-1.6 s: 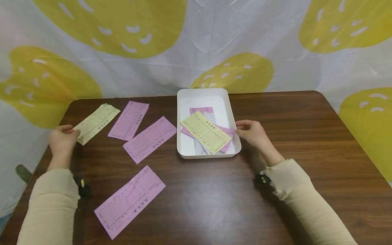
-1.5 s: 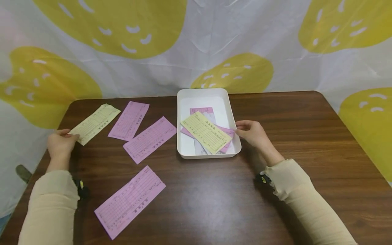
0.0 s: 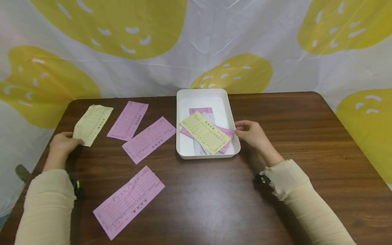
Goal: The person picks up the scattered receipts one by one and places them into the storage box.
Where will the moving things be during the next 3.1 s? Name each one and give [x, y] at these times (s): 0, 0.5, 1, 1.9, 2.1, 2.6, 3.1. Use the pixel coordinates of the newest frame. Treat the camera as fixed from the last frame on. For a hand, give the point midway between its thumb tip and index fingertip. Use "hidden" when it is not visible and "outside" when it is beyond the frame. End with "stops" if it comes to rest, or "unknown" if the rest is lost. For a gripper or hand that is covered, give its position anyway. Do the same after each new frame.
yellow receipt: [93, 125] [93, 124] [92, 127] [94, 114] [98, 110] [112, 104] [140, 103]
left hand: [85, 137] [83, 137] [79, 135] [82, 123] [85, 119] [98, 115] [121, 112]

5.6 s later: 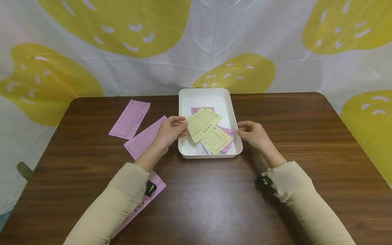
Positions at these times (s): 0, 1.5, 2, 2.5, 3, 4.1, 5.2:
pink receipt: [130, 119] [130, 119] [130, 119] [131, 119] [131, 120] [127, 117] [145, 94]
left hand: [189, 121] [123, 115] [117, 124] [120, 126] [123, 128] [119, 128] [138, 111]

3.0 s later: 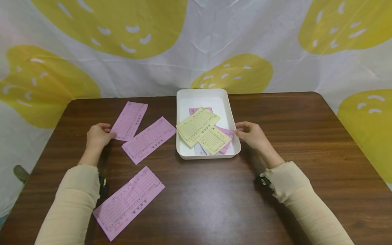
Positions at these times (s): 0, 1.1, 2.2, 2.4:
pink receipt: [129, 121] [125, 118] [143, 95] [154, 95]
left hand: [120, 129] [117, 130] [136, 112] [144, 112]

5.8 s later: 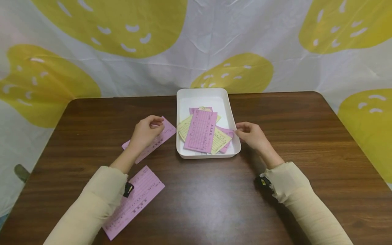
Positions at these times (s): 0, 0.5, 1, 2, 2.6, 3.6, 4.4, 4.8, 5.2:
pink receipt: [154, 142] [154, 142] [154, 142] [151, 138] [152, 138] [150, 134] [155, 111] [164, 107] [176, 108]
left hand: [167, 122] [151, 128] [143, 133] [141, 137] [142, 138] [139, 135] [144, 121] [152, 116] [164, 117]

